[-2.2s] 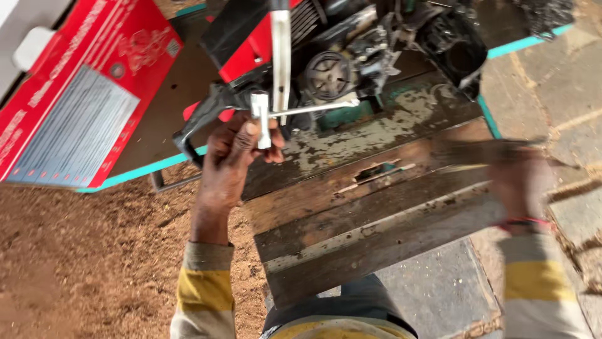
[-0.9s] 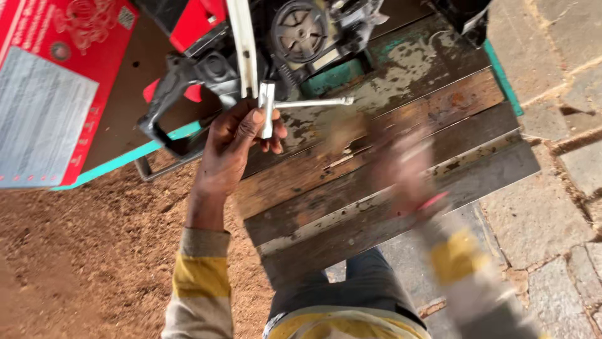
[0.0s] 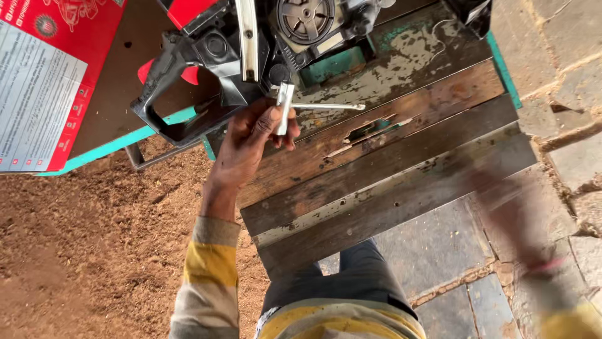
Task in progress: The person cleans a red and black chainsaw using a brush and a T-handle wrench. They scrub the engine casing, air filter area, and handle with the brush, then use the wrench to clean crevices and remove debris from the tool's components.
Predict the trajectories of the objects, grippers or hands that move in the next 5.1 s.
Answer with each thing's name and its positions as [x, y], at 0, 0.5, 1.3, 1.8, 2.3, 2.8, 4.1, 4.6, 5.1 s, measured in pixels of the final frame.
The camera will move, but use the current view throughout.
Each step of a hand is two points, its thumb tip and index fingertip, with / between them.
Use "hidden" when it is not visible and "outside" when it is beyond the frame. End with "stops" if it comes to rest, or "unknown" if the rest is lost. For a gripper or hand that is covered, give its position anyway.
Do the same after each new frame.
silver T-handle wrench: [296, 106] [291, 113] [187, 83] [189, 86] [210, 88] [323, 87] [356, 24] [361, 11] [361, 11]
paint brush: [494, 186] [500, 183] [292, 118] [246, 147] [246, 176] [400, 85] [549, 129] [575, 139] [255, 263]
left hand: [279, 114]/[291, 122] [268, 117]/[286, 125] [155, 101]/[194, 99] [157, 104]/[193, 94] [173, 100]/[209, 99] [296, 99]/[312, 104] [359, 34]/[359, 36] [381, 59]/[382, 65] [315, 84]/[327, 87]
right hand: [461, 195]/[476, 176] [482, 177]/[476, 167] [263, 124]/[261, 129] [240, 161]/[233, 153] [321, 141]/[318, 133] [401, 99]/[404, 80] [553, 122]/[547, 118] [556, 131]/[544, 136] [252, 278]/[265, 274]

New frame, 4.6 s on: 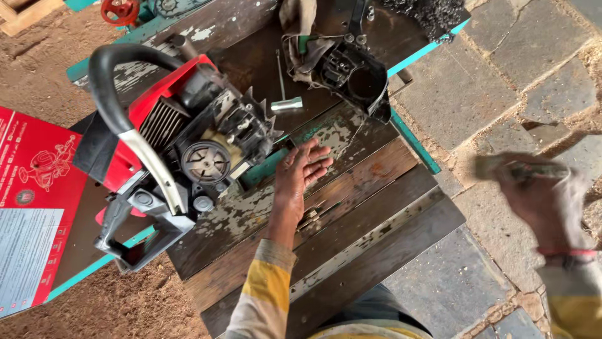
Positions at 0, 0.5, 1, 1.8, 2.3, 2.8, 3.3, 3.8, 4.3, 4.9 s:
paint brush: [517, 169] outside [372, 274] [356, 247] [453, 133] [363, 142] [397, 114] [421, 112] [373, 156] [334, 119]
left hand: [307, 143]/[317, 140] [249, 184]/[269, 176] [264, 198]/[284, 186] [301, 175]/[343, 168] [353, 193]/[355, 176] [357, 179]/[347, 156] [357, 161]/[354, 127] [302, 140]/[337, 127] [389, 175]/[389, 162] [333, 148]/[324, 143]
right hand: [496, 165]/[490, 169] outside [354, 286]/[355, 278] [372, 236]/[365, 228] [419, 141]/[411, 130] [360, 139]/[353, 134] [386, 121]/[378, 110] [394, 128]/[389, 117] [370, 134]/[363, 131] [400, 148]/[390, 128]

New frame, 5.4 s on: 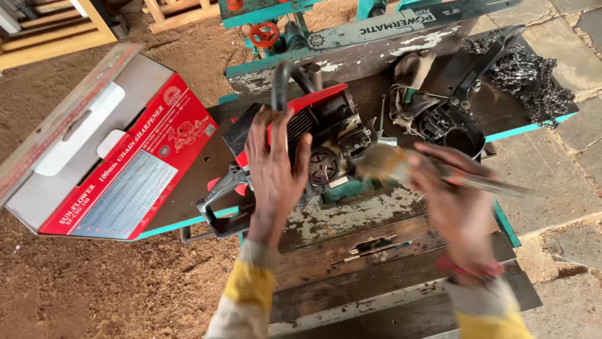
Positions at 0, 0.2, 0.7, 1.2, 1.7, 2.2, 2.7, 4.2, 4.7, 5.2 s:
paint brush: [428, 170] [411, 176] [399, 162] [407, 176] [511, 186] [456, 187] [412, 180] [412, 180] [412, 180] [465, 187]
red and black chainsaw: [303, 141] [302, 140] [300, 140] [300, 142] [322, 199] [324, 197] [332, 205] [341, 195] [312, 155] [302, 149]
left hand: [308, 133]/[289, 107] [302, 122]/[283, 87] [289, 125]/[282, 93] [287, 137]/[282, 99] [378, 251]/[376, 209] [284, 179]/[271, 168] [268, 197]/[261, 216] [270, 221]/[260, 224] [236, 170]/[230, 161] [347, 141]/[319, 109]
right hand: [415, 165]/[416, 150] [401, 161]/[397, 156] [397, 156]/[396, 144] [396, 171]/[387, 160] [502, 166]/[484, 162] [449, 195]/[437, 209] [349, 125]/[328, 140] [402, 196]/[397, 215] [376, 105]/[370, 109] [472, 204]/[476, 197]

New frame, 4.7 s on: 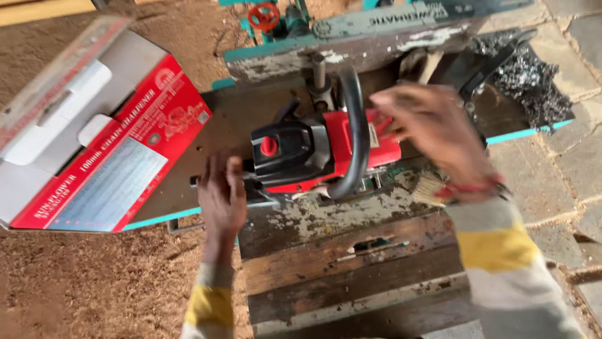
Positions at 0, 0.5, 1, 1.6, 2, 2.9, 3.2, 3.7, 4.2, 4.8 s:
paint brush: [437, 192] [468, 196] [468, 187] [328, 149] [360, 145] [360, 109] [426, 75] [393, 89] [367, 128] [397, 116]
red and black chainsaw: [315, 151] [317, 141] [309, 114] [309, 104] [306, 105] [305, 109] [309, 110] stops
left hand: [239, 161]/[232, 151] [358, 141]/[333, 106] [326, 65]/[296, 60] [332, 45]/[313, 49] [329, 44]/[308, 53] [326, 51]/[314, 58] [325, 67]/[330, 49] [331, 73]/[322, 52] [336, 58]/[317, 59] [331, 62]/[314, 54]
right hand: [391, 107]/[383, 109] [468, 212]/[472, 206] [455, 191]/[464, 180] [330, 156]/[326, 152] [344, 152]/[339, 145] [343, 116]/[348, 106] [390, 85]/[388, 87] [362, 101]/[370, 103] [355, 125]/[357, 126] [387, 99]/[393, 100]

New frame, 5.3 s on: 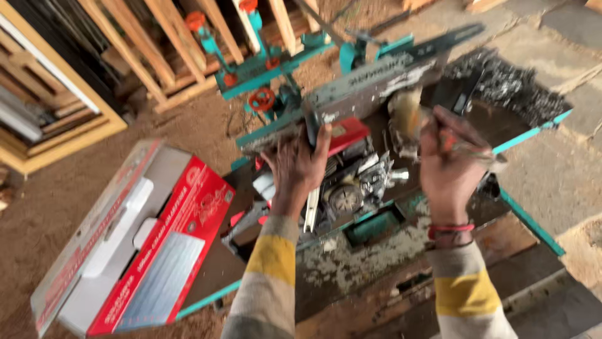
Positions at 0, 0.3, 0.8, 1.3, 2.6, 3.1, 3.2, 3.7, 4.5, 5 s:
paint brush: [442, 137] [445, 133] [415, 186] [418, 241] [412, 239] [430, 185] [408, 183] [430, 193] [409, 242] [386, 246]
red and black chainsaw: [318, 174] [315, 179] [322, 192] [334, 204] [340, 199] [346, 188] [346, 187] [346, 188] [330, 196] [333, 197]
left hand: [326, 128]/[308, 123] [323, 134]/[311, 143] [307, 208]/[315, 191] [328, 200]/[308, 192] [358, 189]/[350, 181] [366, 186]/[357, 181] [364, 184]/[353, 180] [361, 186]/[353, 176] [361, 204]/[346, 184] [361, 204]/[349, 184]
right hand: [429, 127]/[435, 119] [434, 123]/[433, 123] [446, 172]/[408, 173] [405, 252]/[391, 243] [411, 230]/[396, 222] [429, 187]/[413, 183] [407, 182]/[394, 174] [419, 197]/[414, 202] [405, 235]/[384, 234] [395, 227]/[396, 220]

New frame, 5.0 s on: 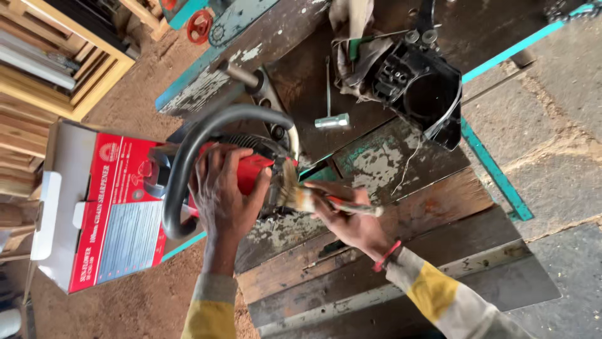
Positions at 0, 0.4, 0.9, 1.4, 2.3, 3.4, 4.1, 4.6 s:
paint brush: [325, 202] [348, 187] [337, 194] [313, 238] [296, 262] [315, 254] [312, 242] [329, 202]
red and black chainsaw: [226, 174] [231, 180] [227, 180] [221, 180] [213, 189] [214, 192] [218, 186] [218, 188]
left hand: [268, 173]/[249, 152] [271, 177]/[252, 158] [270, 178]/[249, 157] [265, 167]/[251, 156] [255, 171]/[246, 160] [249, 169]/[245, 161] [251, 167]/[248, 160] [247, 169]/[248, 165]
right hand: [333, 181]/[345, 167] [340, 175]/[328, 171] [317, 201]/[315, 187] [300, 228]/[297, 207] [287, 252]/[279, 233] [305, 252]/[303, 238] [296, 236]/[290, 214] [309, 203]/[305, 195]

